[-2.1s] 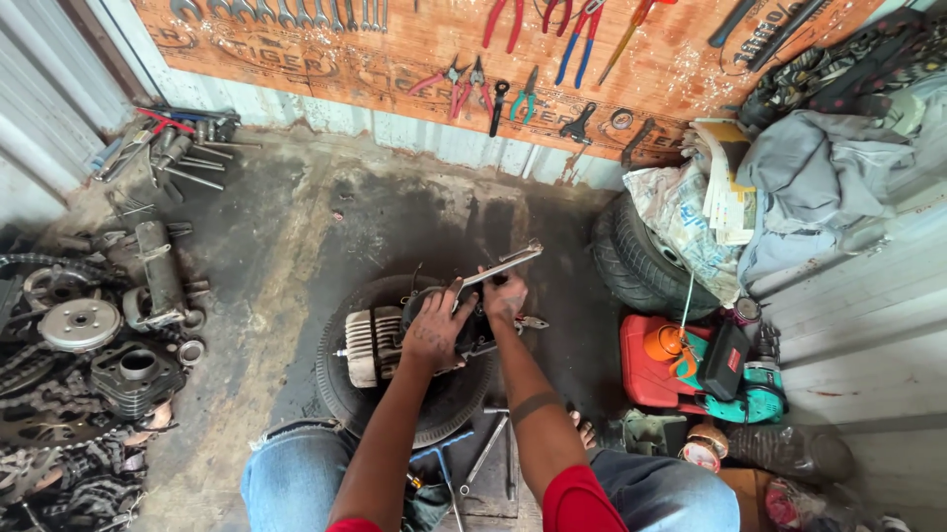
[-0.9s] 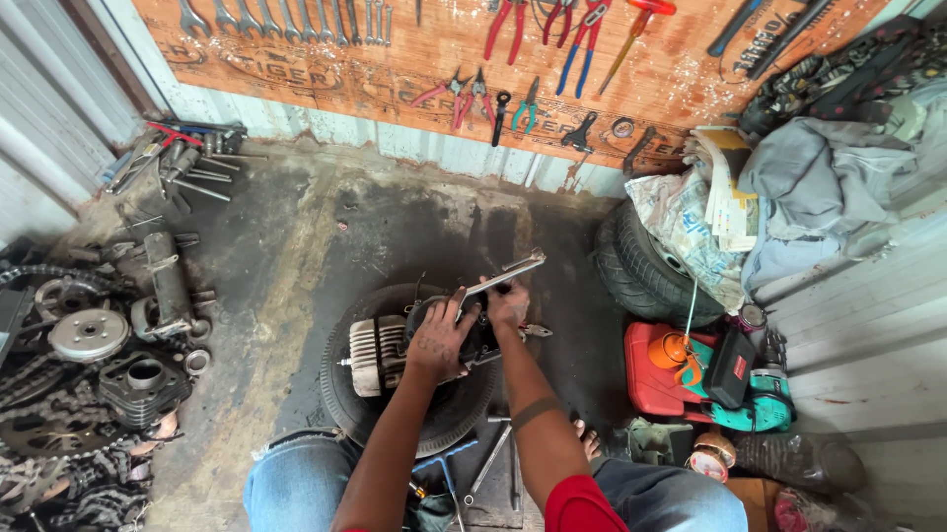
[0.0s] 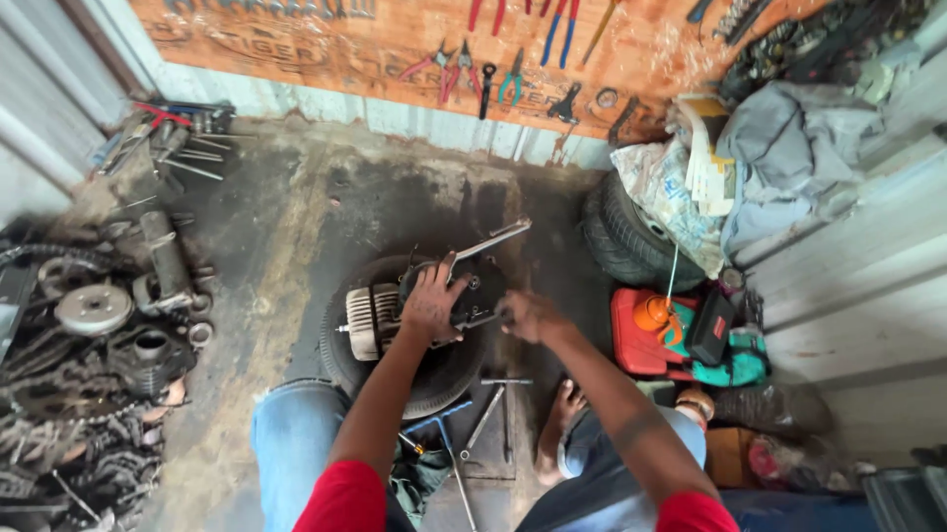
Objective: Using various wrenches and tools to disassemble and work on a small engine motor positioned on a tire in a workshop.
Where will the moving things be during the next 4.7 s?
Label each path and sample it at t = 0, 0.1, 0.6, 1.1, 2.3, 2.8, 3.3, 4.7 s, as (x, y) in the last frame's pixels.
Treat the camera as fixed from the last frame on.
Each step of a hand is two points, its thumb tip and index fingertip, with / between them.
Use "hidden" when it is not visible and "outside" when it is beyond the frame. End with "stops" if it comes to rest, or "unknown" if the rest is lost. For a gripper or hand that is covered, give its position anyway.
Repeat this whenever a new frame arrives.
blue T-handle socket wrench: (447, 443) (447, 443) (447, 443) (447, 443) (508, 390) (558, 268) (541, 267) (516, 254)
left hand: (459, 340)/(469, 275) (459, 344)/(472, 273) (474, 368)/(481, 311) (463, 380)/(480, 330) (457, 334)/(456, 325) (477, 316)/(485, 301) stops
right hand: (504, 328)/(497, 311) (508, 349)/(499, 326) (495, 399)/(499, 392) (422, 488)/(426, 487) (500, 377)/(508, 369) (563, 256)/(562, 244) (535, 267)/(539, 244) (512, 260)/(509, 241)

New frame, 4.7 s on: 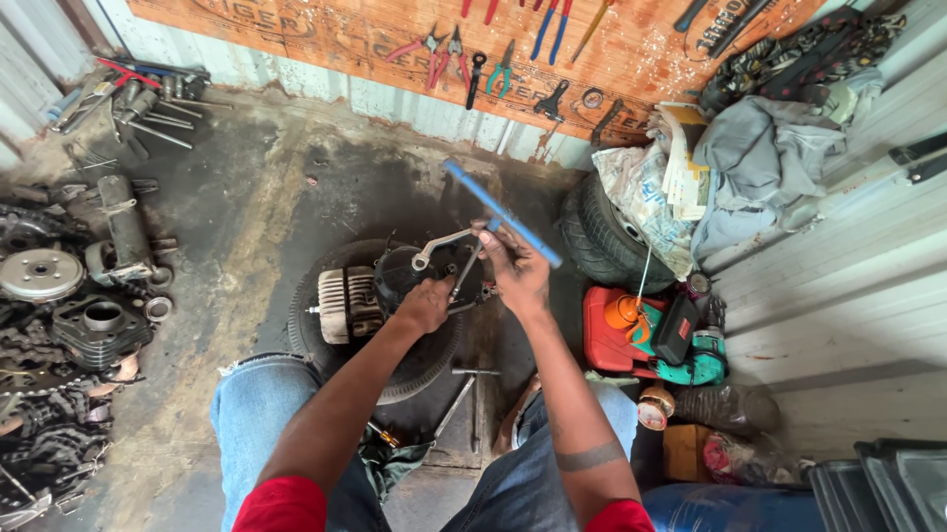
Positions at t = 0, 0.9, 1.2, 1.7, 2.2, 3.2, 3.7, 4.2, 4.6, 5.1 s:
left hand: (446, 295)/(453, 279) (479, 262)/(475, 254) (475, 262)/(477, 250) (463, 266)/(470, 254) (471, 264)/(472, 256) (466, 267)/(465, 261) (466, 264)/(467, 252) (478, 259)/(479, 245) (478, 252)/(475, 234) (472, 248)/(465, 235)
right hand: (486, 236)/(484, 217) (472, 235)/(481, 227) (479, 245)/(475, 223) (474, 239)/(477, 224) (473, 240)/(474, 222) (464, 236)/(479, 235) (478, 254)/(480, 227) (479, 242)/(474, 224) (472, 240)/(480, 227) (468, 236)/(484, 227)

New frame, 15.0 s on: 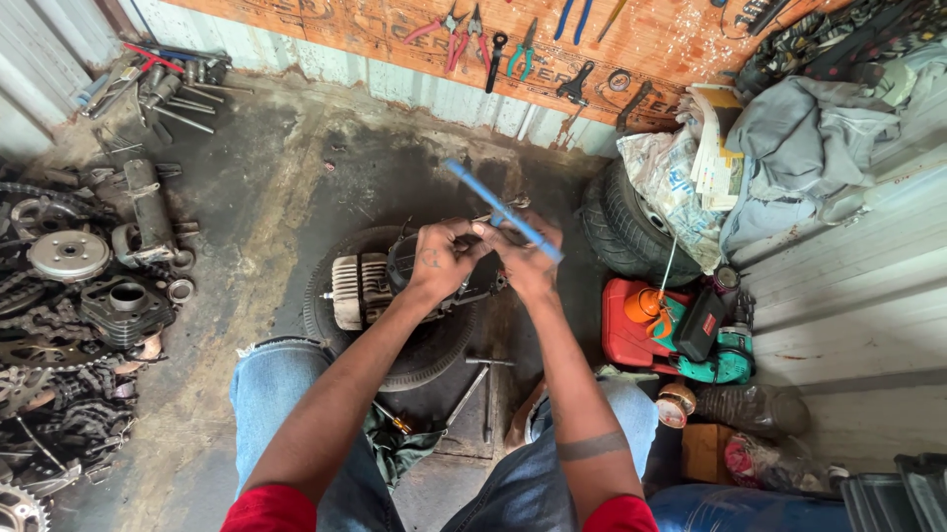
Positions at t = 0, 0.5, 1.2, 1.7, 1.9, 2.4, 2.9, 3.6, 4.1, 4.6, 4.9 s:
left hand: (491, 242)/(481, 234) (487, 243)/(494, 226) (492, 248)/(483, 240) (491, 244)/(491, 229) (491, 244)/(488, 229) (488, 244)/(489, 225) (495, 243)/(495, 228) (484, 239)/(491, 232) (501, 249)/(490, 234) (497, 240)/(475, 187) (501, 251)/(487, 192)
right hand: (481, 229)/(497, 227) (491, 231)/(488, 212) (486, 228)/(506, 227) (488, 231)/(487, 212) (484, 230)/(489, 209) (482, 228)/(505, 228) (506, 217)/(512, 198) (490, 233)/(508, 184) (526, 215)/(550, 172) (524, 239)/(565, 232) (502, 246)/(526, 245)

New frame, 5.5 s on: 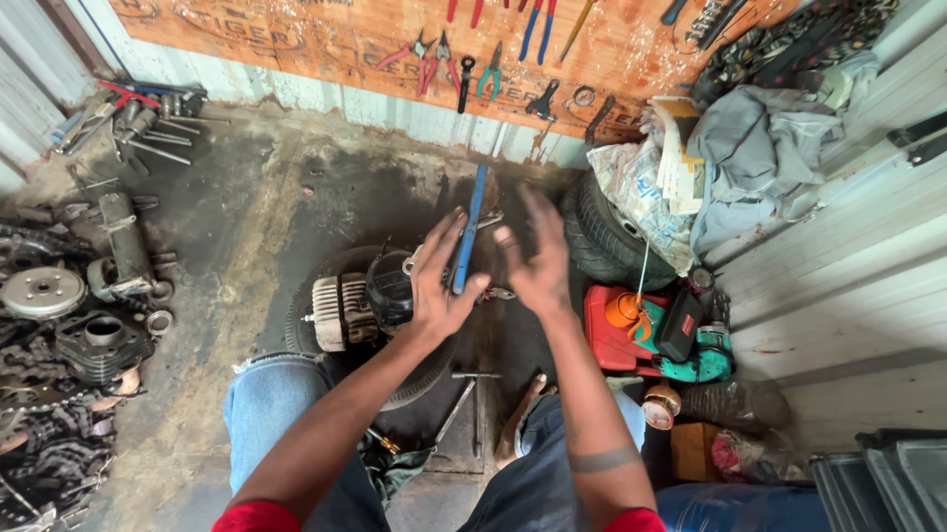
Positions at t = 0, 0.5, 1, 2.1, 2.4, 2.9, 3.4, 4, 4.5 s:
blue T-handle socket wrench: (469, 241) (464, 241) (459, 242) (452, 252) (464, 247) (464, 248) (471, 242) (475, 250) (475, 253)
left hand: (490, 275)/(462, 214) (480, 263)/(463, 219) (436, 232)/(460, 216) (442, 305)/(452, 275) (461, 296)/(451, 287) (466, 298)/(452, 285) (466, 293)/(452, 286) (457, 296)/(453, 289) (444, 316)/(450, 278)
right hand: (503, 232)/(525, 187) (478, 240)/(464, 201) (459, 250)/(466, 205) (431, 244)/(464, 210) (463, 231)/(462, 214) (495, 239)/(471, 231) (489, 235)/(484, 231) (493, 243)/(482, 237) (484, 269)/(481, 246)

